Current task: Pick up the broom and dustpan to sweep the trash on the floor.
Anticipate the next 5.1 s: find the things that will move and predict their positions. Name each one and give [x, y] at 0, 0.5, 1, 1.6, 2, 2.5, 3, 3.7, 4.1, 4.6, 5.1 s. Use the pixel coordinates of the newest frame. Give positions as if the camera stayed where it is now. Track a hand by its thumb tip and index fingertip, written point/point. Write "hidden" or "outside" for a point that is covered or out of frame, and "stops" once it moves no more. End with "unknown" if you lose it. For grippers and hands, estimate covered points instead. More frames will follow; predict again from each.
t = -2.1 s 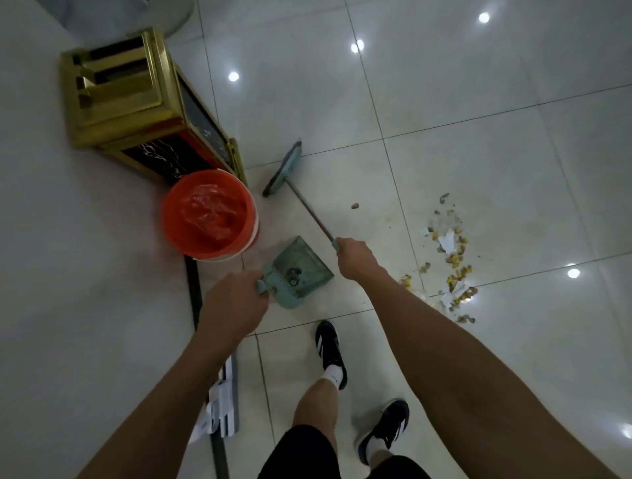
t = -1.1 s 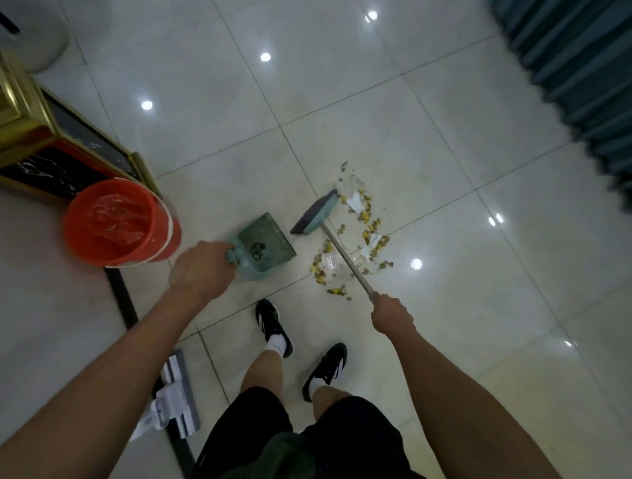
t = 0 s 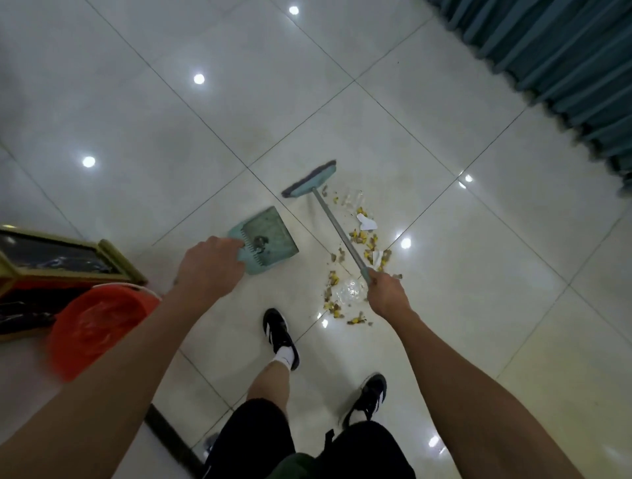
teal broom with metal handle: [320, 198] [320, 192] [336, 279] [340, 294] [363, 239] [349, 274] [332, 309] [377, 317] [405, 335] [357, 361] [375, 402]
teal long-handled dustpan: [262, 242] [256, 224] [264, 279] [263, 327] [277, 281] [272, 258] [273, 283] [274, 343] [285, 337] [278, 347] [273, 353]
pile of paper scraps and yellow peels: [357, 259] [357, 259] [363, 281] [363, 310] [358, 294] [342, 286] [339, 315] [350, 331] [350, 331] [343, 337] [334, 330]
left hand: [237, 259]/[237, 256] [230, 231]/[230, 232] [243, 293]/[245, 279] [239, 327]/[237, 320] [245, 280]/[243, 277] [244, 253]/[241, 250] [245, 288]/[250, 282] [249, 330]/[249, 326] [253, 332]/[246, 331] [254, 345]/[259, 340] [252, 341]/[258, 334]
right hand: [375, 284]/[364, 272] [352, 270]/[351, 261] [348, 376]/[348, 359] [356, 417]/[351, 386] [368, 323]/[371, 313] [313, 374]/[321, 361] [311, 418]/[316, 400] [336, 436]/[333, 433] [375, 417]/[382, 405] [316, 451]/[326, 432] outside/[345, 466]

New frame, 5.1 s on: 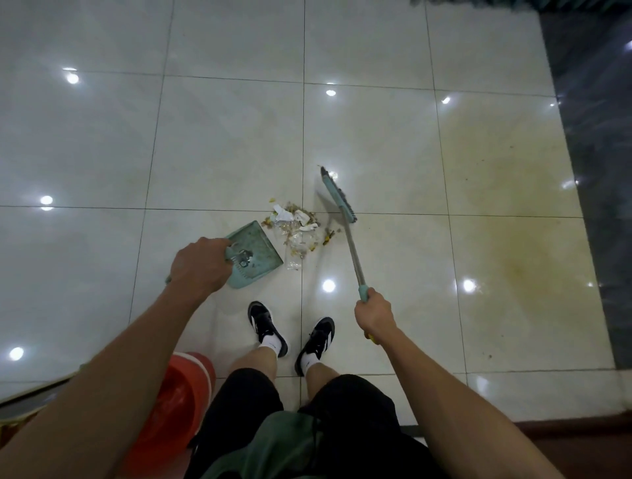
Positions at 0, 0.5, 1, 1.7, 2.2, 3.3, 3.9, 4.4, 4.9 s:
teal broom with metal handle: [349, 232] [339, 247] [294, 242] [258, 236] [258, 230] [250, 210] [214, 246] [216, 251] [215, 235]
teal long-handled dustpan: [249, 256] [234, 259] [232, 253] [237, 245] [221, 248] [184, 235] [194, 247] [192, 265] [179, 277]
pile of paper scraps and yellow peels: [298, 229] [298, 229] [273, 221] [248, 223] [234, 227] [204, 219] [196, 236] [200, 258] [184, 273]
left hand: [226, 259]/[227, 254] [208, 257]/[211, 257] [210, 246]/[208, 248] [213, 244]/[213, 246] [196, 249]/[193, 252] [152, 244]/[146, 248] [170, 257]/[165, 261] [165, 276]/[161, 279] [145, 297]/[143, 299]
right hand: [363, 303]/[369, 287] [354, 316]/[355, 314] [306, 304]/[305, 307] [295, 309]/[289, 311] [303, 294]/[299, 297] [280, 257]/[282, 258] [272, 299]/[271, 298] [287, 303]/[284, 290] [281, 290]/[278, 276]

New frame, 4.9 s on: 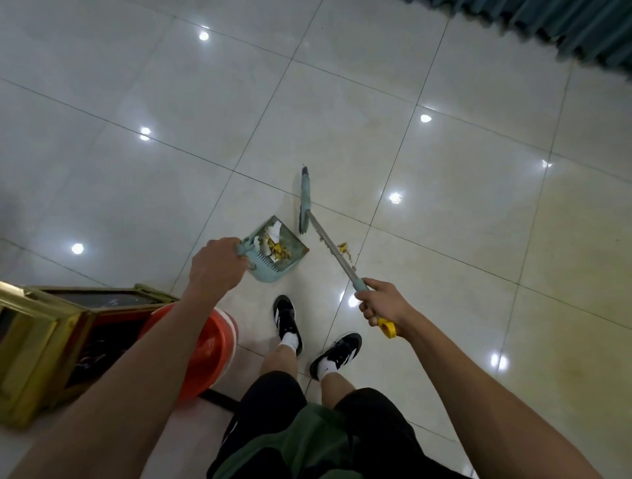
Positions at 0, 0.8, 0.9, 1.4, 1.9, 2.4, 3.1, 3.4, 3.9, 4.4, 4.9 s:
teal broom with metal handle: [316, 224] [305, 203] [308, 207] [341, 244] [370, 269] [384, 250] [332, 271] [323, 274] [322, 265] [334, 281] [299, 278]
teal long-handled dustpan: [273, 250] [250, 229] [250, 228] [279, 244] [314, 277] [315, 279] [305, 270] [298, 277] [279, 279] [281, 272] [282, 277]
pile of paper scraps and yellow peels: [275, 247] [254, 226] [253, 225] [281, 241] [316, 273] [318, 276] [310, 266] [302, 273] [282, 276] [285, 267] [280, 271]
left hand: [241, 256]/[238, 256] [217, 234]/[214, 237] [217, 233]/[214, 236] [254, 249]/[250, 245] [287, 276]/[284, 273] [287, 276]/[289, 273] [279, 276]/[276, 274] [269, 274]/[267, 273] [247, 276]/[244, 276] [257, 272]/[256, 267] [260, 279]/[261, 275]
right hand: [359, 298]/[357, 283] [325, 264]/[328, 257] [332, 271]/[330, 268] [373, 314]/[369, 311] [411, 352]/[409, 340] [417, 355]/[414, 332] [363, 355]/[363, 354] [371, 363]/[370, 349] [383, 360]/[382, 345] [359, 364]/[361, 356] [330, 338]/[328, 346]

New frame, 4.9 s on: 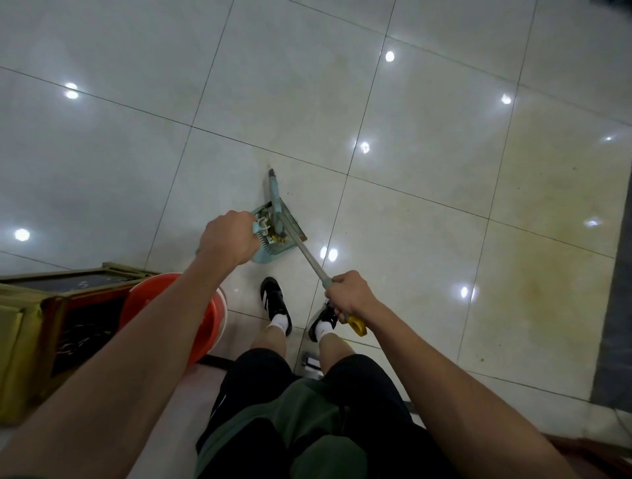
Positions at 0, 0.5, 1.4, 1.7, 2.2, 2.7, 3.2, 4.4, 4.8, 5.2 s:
teal broom with metal handle: [291, 232] [298, 222] [277, 234] [275, 231] [318, 223] [267, 245] [247, 218] [301, 47] [264, 6] [214, 18]
teal long-handled dustpan: [274, 233] [264, 240] [248, 240] [250, 243] [242, 253] [233, 251] [221, 238] [286, 105] [255, 70] [234, 62]
pile of paper scraps and yellow peels: [270, 227] [266, 234] [249, 235] [252, 238] [243, 248] [232, 247] [219, 234] [283, 99] [252, 67] [228, 58]
left hand: [251, 237]/[250, 233] [223, 252]/[219, 251] [221, 251]/[215, 251] [222, 248]/[219, 244] [202, 251]/[197, 255] [201, 249]/[197, 250] [188, 236]/[178, 237] [242, 121]/[240, 128] [220, 96]/[216, 95] [225, 101]/[223, 104]
right hand: [331, 287]/[329, 296] [351, 284]/[349, 288] [326, 300]/[326, 299] [339, 304]/[336, 299] [363, 294]/[361, 287] [317, 309]/[318, 308] [327, 290]/[327, 276] [388, 109]/[378, 99] [358, 40]/[347, 39] [311, 11]/[302, 17]

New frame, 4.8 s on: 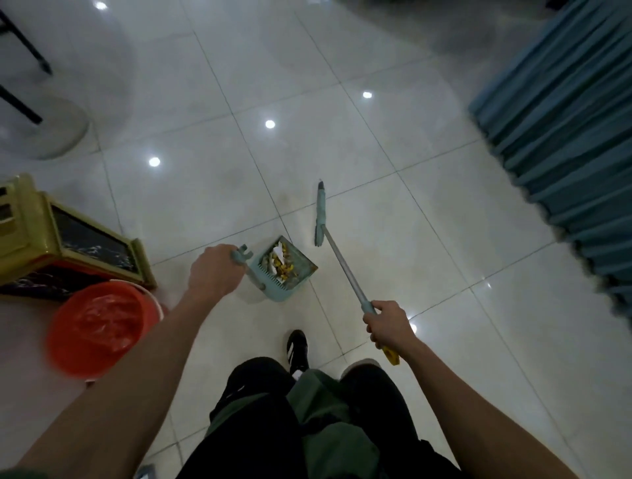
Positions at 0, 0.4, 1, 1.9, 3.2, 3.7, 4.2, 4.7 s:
teal broom with metal handle: [329, 238] [297, 215] [257, 265] [255, 386] [260, 299] [291, 344] [272, 346] [293, 363]
teal long-handled dustpan: [281, 269] [273, 253] [276, 320] [319, 423] [307, 369] [303, 374] [308, 393] [311, 394]
pile of paper scraps and yellow peels: [281, 265] [271, 248] [270, 320] [314, 430] [302, 372] [297, 375] [302, 395] [305, 396]
left hand: [239, 266]/[241, 260] [238, 272]/[236, 271] [275, 374]/[276, 381] [365, 467]/[362, 471] [317, 411]/[314, 408] [314, 411]/[313, 407] [321, 435]/[321, 430] [330, 434]/[326, 430]
right hand: [368, 316]/[369, 303] [360, 265]/[355, 260] [346, 253]/[335, 254] [296, 333]/[298, 331] [341, 252]/[327, 255] [350, 279]/[335, 283] [343, 278]/[328, 281] [353, 294]/[337, 298]

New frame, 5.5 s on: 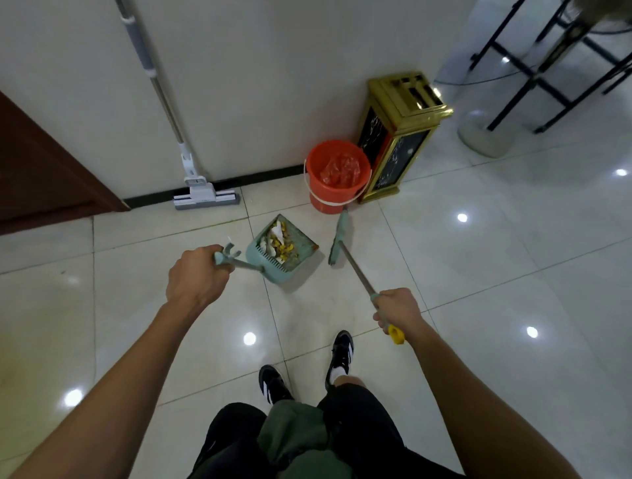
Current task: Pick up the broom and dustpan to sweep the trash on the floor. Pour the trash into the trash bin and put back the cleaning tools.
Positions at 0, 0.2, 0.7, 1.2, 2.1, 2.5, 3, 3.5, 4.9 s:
teal broom with metal handle: [347, 253] [353, 248] [373, 233] [412, 203] [408, 174] [413, 146] [430, 127] [431, 121] [418, 120]
teal long-handled dustpan: [281, 249] [285, 230] [315, 166] [360, 139] [357, 144] [364, 126] [384, 117] [384, 122] [386, 114]
pile of paper scraps and yellow peels: [279, 243] [284, 224] [315, 159] [362, 133] [360, 141] [368, 129] [390, 124] [393, 134] hidden
left hand: [229, 260]/[227, 266] [224, 241]/[221, 244] [258, 172]/[254, 173] [321, 146]/[321, 145] [331, 144]/[331, 145] [344, 130]/[342, 130] [367, 150]/[373, 151] [375, 166]/[377, 164] [376, 159]/[376, 155]
right hand: [378, 306]/[376, 308] [383, 298]/[378, 302] [399, 283]/[396, 289] [436, 258]/[433, 266] [424, 288]/[424, 269] [435, 258]/[427, 248] [462, 231]/[451, 220] [461, 227]/[453, 214] [446, 224]/[441, 219]

